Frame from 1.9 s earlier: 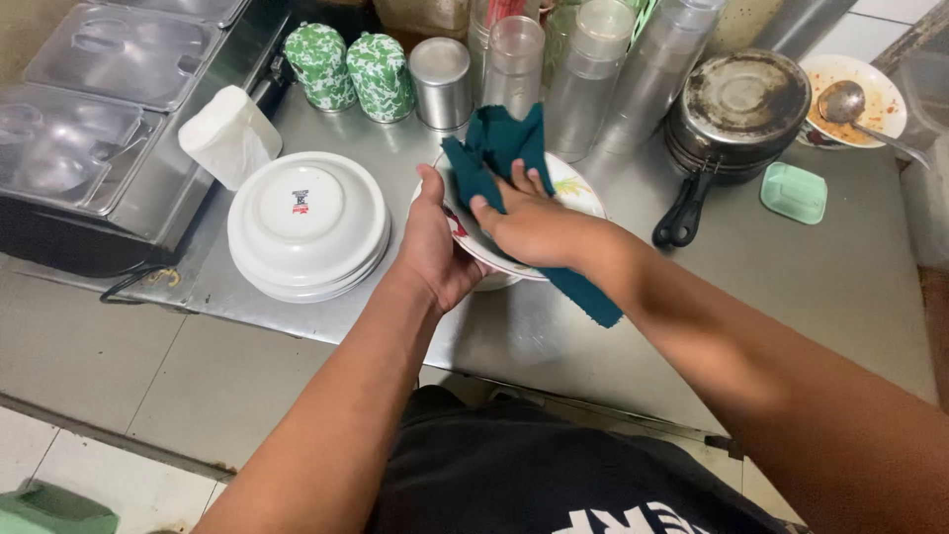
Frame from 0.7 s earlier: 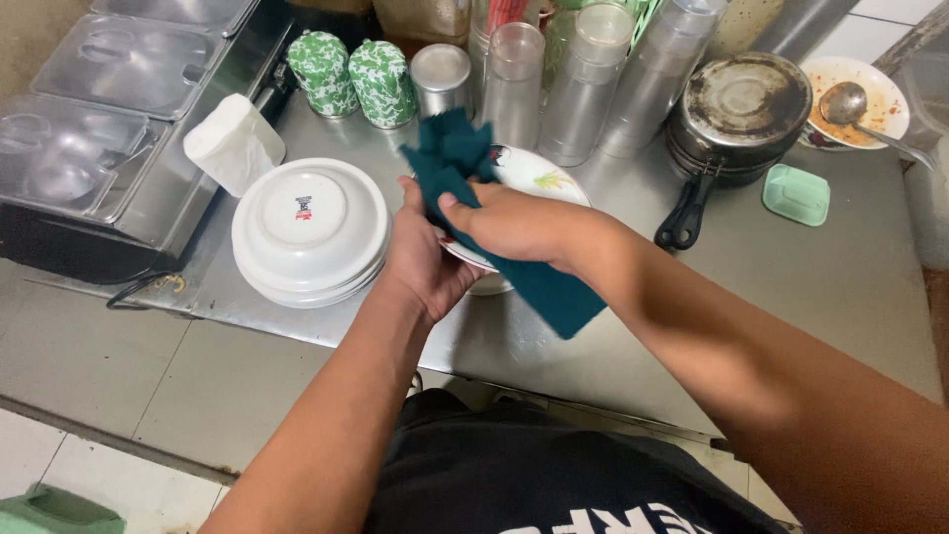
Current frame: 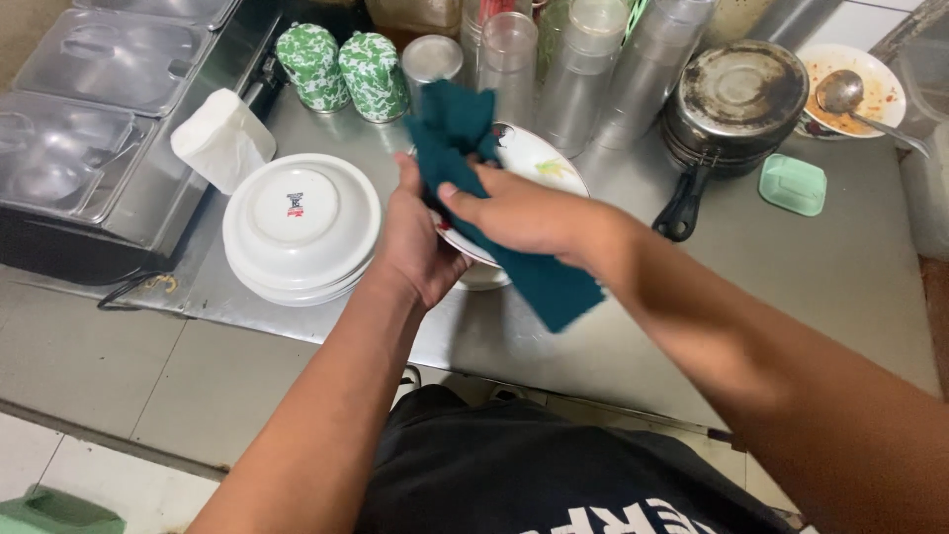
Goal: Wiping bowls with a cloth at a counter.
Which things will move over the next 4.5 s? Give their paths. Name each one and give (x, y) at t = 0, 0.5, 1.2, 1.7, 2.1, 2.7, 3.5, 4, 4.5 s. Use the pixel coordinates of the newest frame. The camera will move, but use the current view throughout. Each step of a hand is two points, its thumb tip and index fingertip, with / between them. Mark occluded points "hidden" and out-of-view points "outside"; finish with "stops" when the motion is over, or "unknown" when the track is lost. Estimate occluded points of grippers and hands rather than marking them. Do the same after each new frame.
dark teal cloth: (482, 205) (491, 243) (534, 246) (613, 212) (631, 272) (661, 247) stops
white bowl with rooster pattern: (504, 197) (499, 199) (453, 193) (448, 186) (441, 193) (448, 190) (505, 164) (492, 196) (493, 206)
left hand: (400, 149)/(478, 154) (402, 159)/(469, 176) (364, 149)/(436, 153) (341, 162)/(415, 162) (337, 166)/(412, 162) (341, 162)/(423, 156) (425, 158)/(427, 178) (459, 203)/(413, 195) (465, 200)/(416, 198)
right hand: (440, 190)/(431, 173) (453, 229)/(436, 225) (510, 225)/(523, 207) (643, 161)/(627, 173) (669, 271)/(720, 234) (527, 252)/(547, 153) (558, 140)/(532, 137) (534, 178)/(541, 188) (520, 193)/(544, 206)

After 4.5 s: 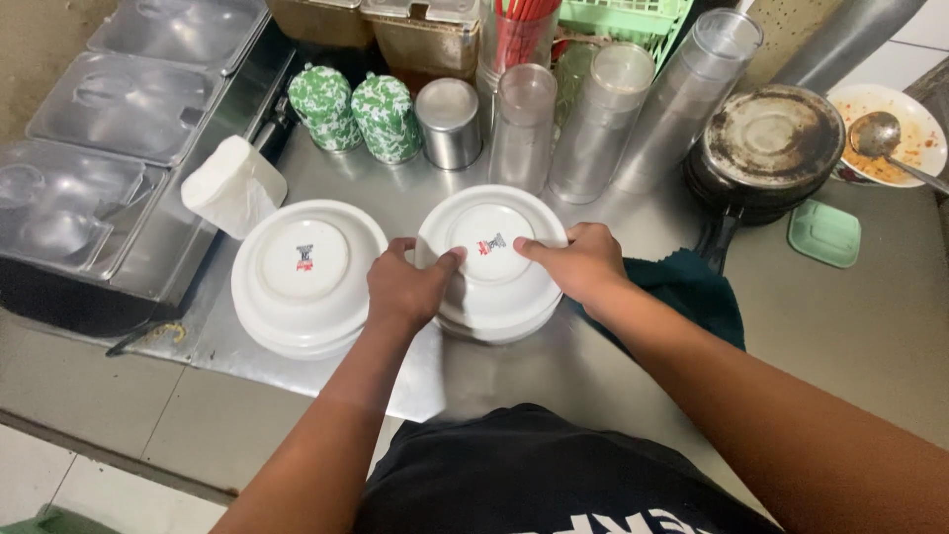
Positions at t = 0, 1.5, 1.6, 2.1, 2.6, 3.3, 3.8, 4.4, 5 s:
dark teal cloth: (682, 297) (682, 297) (682, 297) (682, 297) (682, 297) (682, 297) (652, 299) (540, 209) (485, 205)
white bowl with rooster pattern: (491, 257) (457, 258) stops
white bowl with logo on base: (308, 271) (308, 271) (308, 271) (307, 254) (296, 241) (356, 216) (480, 268) (535, 274) (522, 258)
left hand: (461, 254)/(411, 247) (348, 293)/(343, 287) (303, 286)/(280, 281) (283, 272)/(243, 277) (274, 254)/(223, 260) (304, 212)/(326, 223) (441, 259)/(441, 257) (452, 212)/(491, 238) (444, 202)/(473, 217)
right hand: (517, 246)/(544, 256) (434, 234)/(450, 228) (394, 239)/(413, 226) (330, 256)/(380, 263) (319, 238)/(367, 243) (410, 176)/(449, 189) (672, 344)/(764, 329) (551, 286)/(562, 236) (483, 229)/(503, 190)

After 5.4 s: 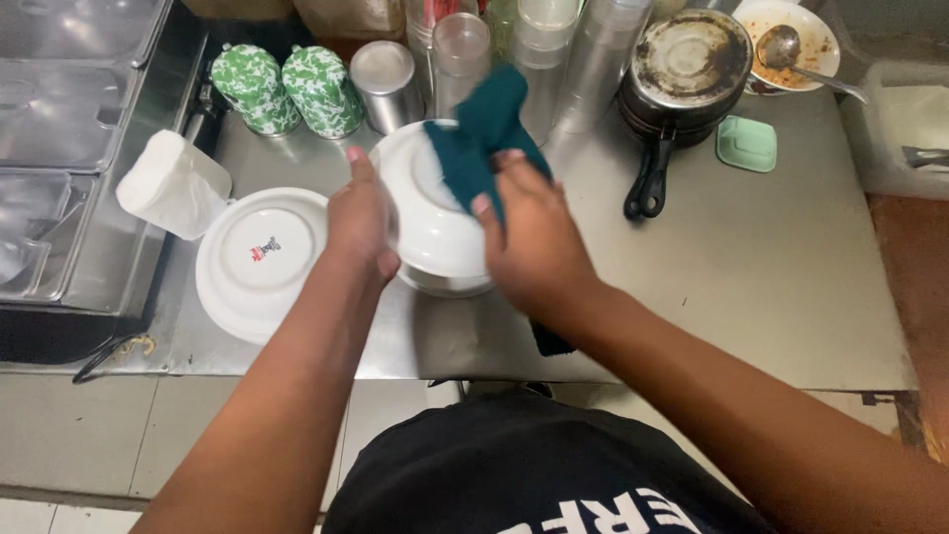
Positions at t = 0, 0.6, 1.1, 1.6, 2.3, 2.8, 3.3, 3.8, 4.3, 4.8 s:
dark teal cloth: (486, 145) (534, 234) (523, 200) (473, 157) (560, 208) (584, 220) (586, 230) (590, 238) (562, 221) (580, 222)
white bowl with logo on base: (452, 197) (472, 215) (472, 218) (471, 211) (468, 196) (476, 239) (463, 172) (478, 233) (483, 181) (474, 215)
left hand: (356, 149)/(405, 162) (387, 149)/(431, 179) (383, 148)/(428, 174) (386, 146)/(420, 172) (378, 158)/(418, 172) (421, 143)/(447, 172) (361, 147)/(398, 152) (408, 141)/(455, 168) (384, 144)/(435, 139) (405, 141)/(444, 166)
right hand: (481, 201)/(494, 179) (512, 152)/(527, 172) (488, 137)/(504, 157) (468, 156)/(480, 162) (553, 145)/(534, 172) (539, 157)/(520, 194) (557, 152)/(529, 164) (549, 174)/(519, 190) (573, 148)/(544, 158) (552, 143)/(531, 166)

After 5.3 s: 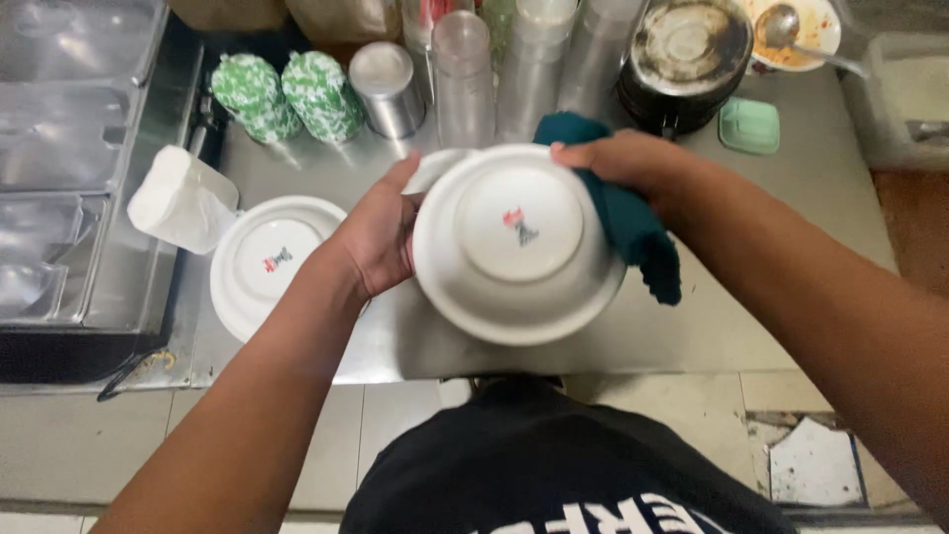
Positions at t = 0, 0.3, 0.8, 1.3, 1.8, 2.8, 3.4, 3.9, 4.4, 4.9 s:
dark teal cloth: (623, 211) (586, 208) (597, 220) (591, 226) (568, 225) (624, 228) (557, 227) (555, 224) (559, 223) (496, 240)
white bowl with logo on base: (517, 242) (486, 190) (498, 222) (501, 208) (504, 193) (517, 234) (474, 208) (462, 231) (455, 228) (440, 207)
left hand: (415, 156)/(473, 196) (399, 139)/(438, 149) (429, 148)/(459, 177) (414, 148)/(460, 160) (410, 165)/(438, 168) (412, 144)/(485, 174) (387, 167)/(444, 164) (370, 144)/(431, 166) (369, 136)/(432, 174) (350, 164)/(386, 164)
right hand: (556, 152)/(564, 177) (566, 131)/(529, 146) (566, 151)/(553, 169) (582, 164)/(567, 170) (595, 152)/(581, 168) (583, 157)/(557, 179) (563, 163)/(556, 172) (537, 142)/(531, 157) (513, 153)/(503, 177) (521, 186)/(520, 201)

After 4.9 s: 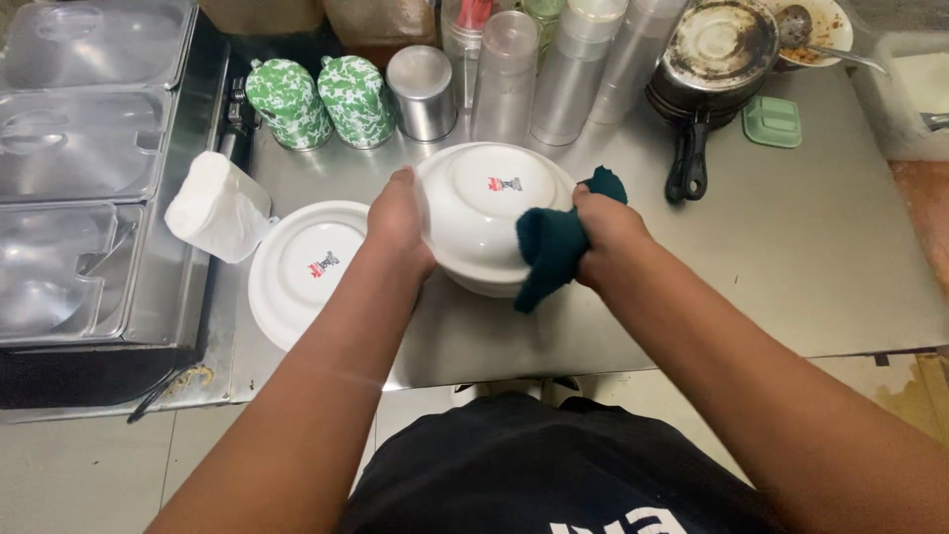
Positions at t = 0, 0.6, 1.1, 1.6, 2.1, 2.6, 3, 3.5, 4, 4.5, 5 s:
dark teal cloth: (555, 240) (609, 235) (576, 222) (598, 219) (606, 228) (578, 239) (603, 214) (560, 197) (591, 202) (589, 205) (628, 210)
white bowl with logo on base: (497, 209) (508, 254) (504, 207) (508, 224) (513, 228) (511, 211) (523, 209) (488, 186) (510, 219) (510, 201) (550, 222)
left hand: (406, 169)/(436, 169) (444, 173)/(475, 203) (410, 178)/(442, 184) (441, 148)/(479, 170) (429, 159)/(491, 190) (423, 172)/(451, 183) (443, 140)/(470, 168) (396, 163)/(427, 179) (421, 175)/(453, 188) (418, 178)/(464, 177) (467, 174)/(496, 182)
right hand: (583, 185)/(576, 201) (549, 176)/(554, 210) (594, 166)/(583, 173) (587, 150)/(570, 161) (582, 162)/(570, 169) (603, 178)/(587, 190) (611, 144)/(603, 169) (574, 149)/(565, 160) (583, 142)/(576, 172) (597, 152)/(586, 165) (634, 155)/(609, 175)

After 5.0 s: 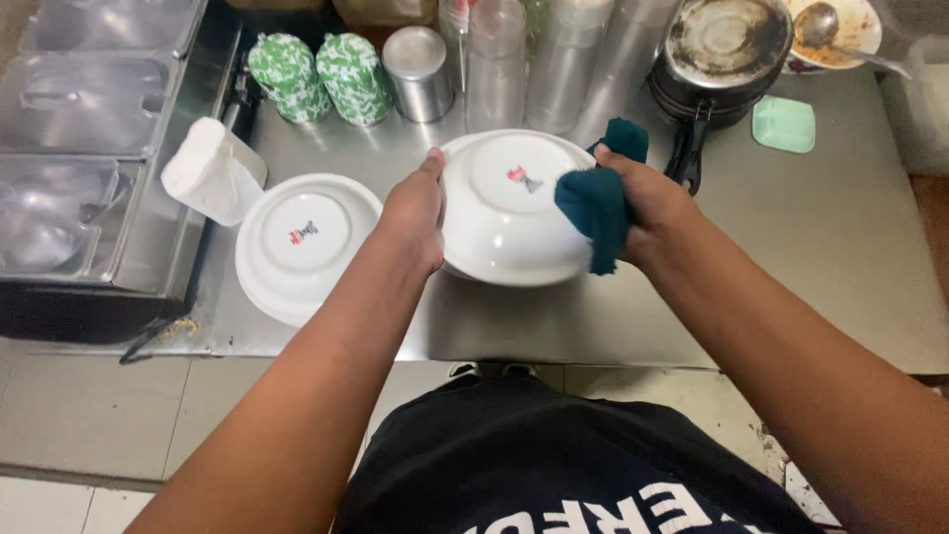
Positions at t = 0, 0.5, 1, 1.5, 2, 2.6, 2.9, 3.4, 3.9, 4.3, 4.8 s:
dark teal cloth: (598, 200) (625, 203) (592, 196) (586, 179) (609, 210) (588, 211) (606, 204) (607, 203) (573, 202) (606, 193) (507, 174)
white bowl with logo on base: (519, 205) (539, 229) (520, 193) (525, 164) (519, 228) (531, 213) (528, 224) (530, 225) (519, 192) (535, 189) (535, 196)
left hand: (438, 150)/(472, 162) (463, 161)/(503, 179) (442, 161)/(475, 166) (448, 125)/(482, 131) (461, 137)/(499, 156) (450, 183)/(473, 184) (457, 159)/(492, 174) (441, 167)/(493, 179) (434, 176)/(454, 176) (454, 141)/(488, 151) (465, 160)/(482, 157)
right hand: (603, 143)/(584, 164) (598, 151)/(583, 175) (598, 145)/(578, 155) (609, 135)/(586, 140) (587, 153)/(563, 173) (610, 166)/(591, 170) (598, 153)/(582, 167) (593, 156)/(577, 176) (609, 158)/(591, 164) (618, 125)/(613, 142) (498, 222)/(486, 185)

